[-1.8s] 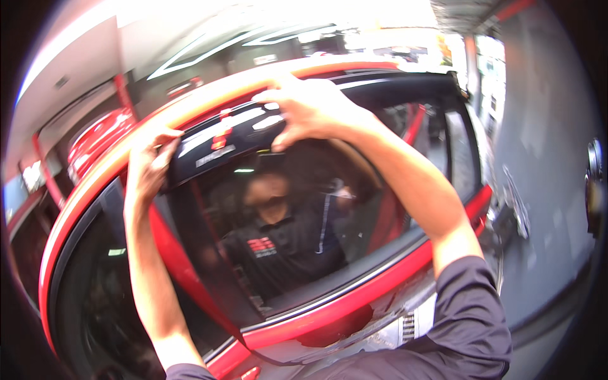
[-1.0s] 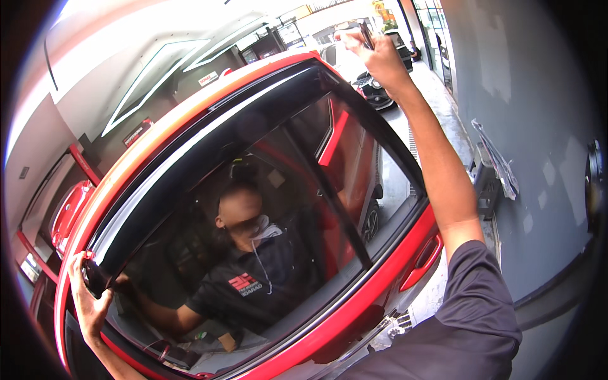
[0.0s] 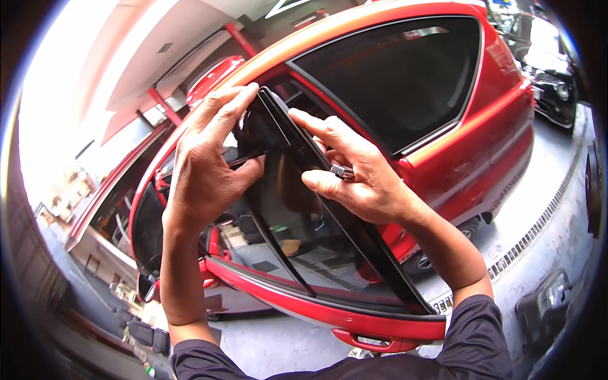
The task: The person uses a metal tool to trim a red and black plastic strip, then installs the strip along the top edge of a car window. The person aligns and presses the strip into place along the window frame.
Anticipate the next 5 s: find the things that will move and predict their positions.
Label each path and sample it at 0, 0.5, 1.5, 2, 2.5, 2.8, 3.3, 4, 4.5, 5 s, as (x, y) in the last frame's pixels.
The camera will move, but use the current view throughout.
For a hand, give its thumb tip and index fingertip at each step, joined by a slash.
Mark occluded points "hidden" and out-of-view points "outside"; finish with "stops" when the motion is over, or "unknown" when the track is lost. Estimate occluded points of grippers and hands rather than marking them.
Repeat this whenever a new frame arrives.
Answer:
black window visor: (237, 142) (245, 141) (203, 161) (208, 158) (206, 160) (206, 158) (206, 158) (229, 146) (233, 149) (228, 153)
small metal cutter: (342, 172) (332, 172) (338, 85) (339, 85) (344, 79) (346, 77) (339, 76) (347, 72) (361, 75) (390, 82)
red rear car door: (280, 285) (274, 290) (294, 289) (299, 286) (299, 287) (301, 288) (302, 289) (299, 290) (304, 287) (301, 285)
left hand: (252, 157)/(256, 88) (264, 159)/(266, 98) (288, 150)/(269, 103) (302, 146)/(272, 120) (303, 144)/(274, 118) (307, 145)/(279, 113) (306, 147)/(280, 95) (301, 82)/(307, 78) (304, 80)/(303, 82) (301, 84)/(301, 82)
right hand: (308, 179)/(295, 117) (310, 186)/(295, 107) (297, 98)/(285, 84) (305, 95)/(287, 82) (303, 89)/(295, 82) (305, 95)/(295, 81) (298, 91)/(296, 84) (307, 89)/(301, 80) (318, 102)/(325, 103) (352, 95)/(368, 68)

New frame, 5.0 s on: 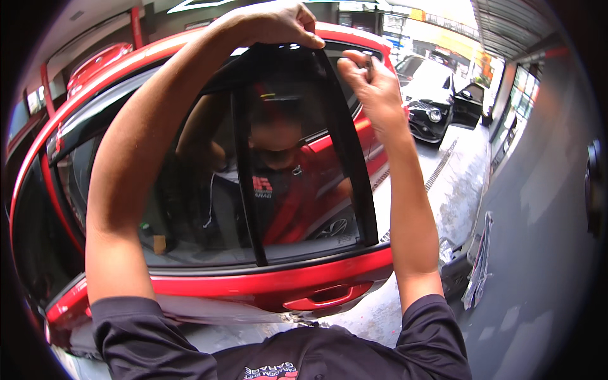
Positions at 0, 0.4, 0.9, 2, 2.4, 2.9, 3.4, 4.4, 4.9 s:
black window visor: (204, 81) (229, 74) (146, 94) (121, 102) (124, 111) (121, 111) (145, 98) (119, 112) (120, 109)
red tape backing strip: (58, 142) (58, 142) (58, 142) (58, 142) (73, 134) (72, 135) (98, 98) (207, 37) (186, 40)
red rear car door: (223, 270) (221, 266) (228, 267) (172, 267) (172, 267) (172, 267) (172, 267) (179, 268) (179, 264)
left hand: (333, 43)/(316, 43) (354, 50)/(335, 48) (319, 48)/(301, 43) (66, 122)/(72, 116) (71, 124)/(75, 120) (66, 124)/(71, 123) (72, 121)/(77, 119) (96, 149)/(85, 112) (97, 146)/(83, 113)
right hand: (343, 65)/(349, 55) (415, 291)/(416, 280) (340, 356)/(335, 349) (91, 116)/(74, 111) (83, 118)/(87, 113) (80, 132)/(85, 93) (109, 78)/(112, 72) (255, 2)/outside outside

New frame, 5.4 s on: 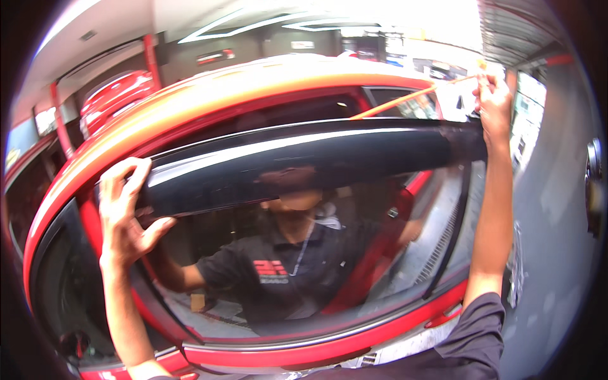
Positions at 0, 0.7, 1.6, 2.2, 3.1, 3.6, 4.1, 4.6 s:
black window visor: (299, 159) (335, 154) (347, 152) (351, 148) (373, 146) (389, 142) (390, 137) (367, 143)
red tape backing strip: (418, 94) (556, 189) hidden hidden hidden hidden hidden hidden
red rear car door: (328, 340) (334, 331) (358, 330) stops
left hand: (175, 223)/(146, 163) (139, 229)/(113, 175) (146, 224)/(120, 164) (144, 224)/(119, 164) (230, 206)/(201, 130) (237, 207)/(206, 128) (370, 180)/(372, 110) (378, 115)/(363, 115)

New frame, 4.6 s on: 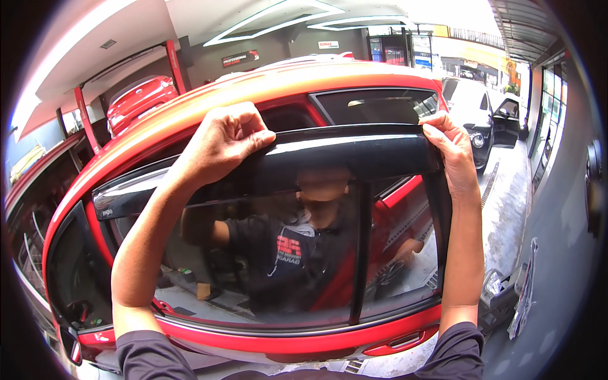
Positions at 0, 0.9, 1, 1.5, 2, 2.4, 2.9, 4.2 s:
black window visor: (266, 166) (289, 165) (292, 161) (303, 156) (323, 161) (282, 160) (145, 185) (166, 228)
red rear car door: (295, 331) (313, 328) (310, 328) (310, 333) (342, 339) (324, 338) (322, 328) (329, 336)
left hand: (274, 139)/(260, 140) (418, 126)/(400, 140) (413, 123)/(401, 134) (425, 120)/(412, 119) (420, 123)/(410, 126) (369, 110)/(351, 117) (397, 113)/(372, 114) (426, 118)/(403, 114)
right hand: (427, 129)/(425, 126) (427, 126)/(426, 117) (424, 125)/(420, 121) (434, 142)/(421, 139) (433, 136)/(413, 148) (397, 91)/(391, 96) (404, 91)/(406, 88) (428, 139)/(408, 133)

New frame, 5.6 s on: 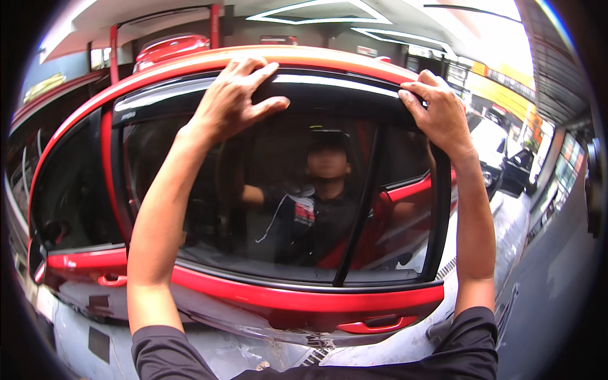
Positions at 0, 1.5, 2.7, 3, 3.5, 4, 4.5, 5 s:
black window visor: (280, 95) (216, 96) (191, 100) (184, 100) (177, 106) (172, 109) (188, 103) (208, 100)
red rear car door: (280, 287) (200, 257) (167, 239) (164, 241) (165, 247) (168, 252) (171, 255) (184, 257)
left hand: (285, 101)/(278, 64) (165, 126)/(152, 90) (147, 89)/(153, 93) (137, 98)/(147, 95) (140, 109)/(151, 106) (142, 111)/(150, 112) (135, 112)/(142, 104) (162, 90)/(166, 95)
right hand: (410, 92)/(411, 86) (287, 75)/(296, 74) (171, 86)/(187, 85) (152, 94)/(169, 91) (136, 96)/(155, 91) (136, 99)/(155, 94) (170, 87)/(187, 89) (174, 87)/(190, 88)

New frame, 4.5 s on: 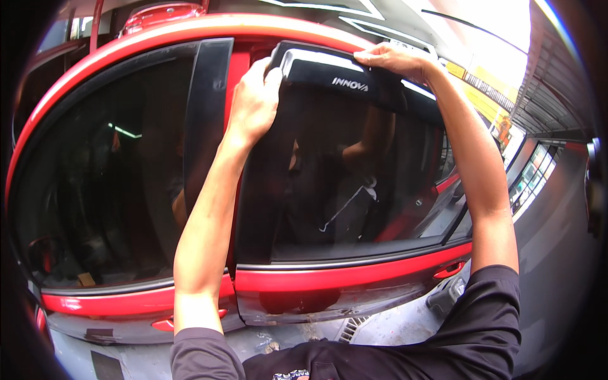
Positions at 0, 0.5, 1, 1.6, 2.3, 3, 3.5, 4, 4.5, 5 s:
black window visor: (404, 98) (404, 99) (392, 93) (392, 94) (393, 96) (396, 96) (399, 100) (400, 98) (418, 105) (422, 108)
red rear car door: (356, 264) (366, 261) (362, 260) (362, 259) (368, 261) (372, 261) (382, 260) (383, 260) (396, 262) (407, 265)
left hand: (279, 64)/(279, 55) (332, 54)/(320, 60) (335, 53)/(328, 59) (325, 33)/(319, 46) (339, 54)/(329, 56) (360, 61)/(348, 63) (376, 66)/(362, 66) (393, 73)/(380, 71) (408, 78)/(393, 75) (428, 91)/(407, 90)
right hand: (348, 57)/(348, 66) (348, 59)/(359, 69) (364, 67)/(374, 77) (369, 65)/(381, 79) (367, 67)/(371, 70) (366, 68)/(377, 76) (388, 75)/(389, 80) (403, 82)/(398, 84) (428, 94)/(420, 94) (427, 98)/(419, 93)

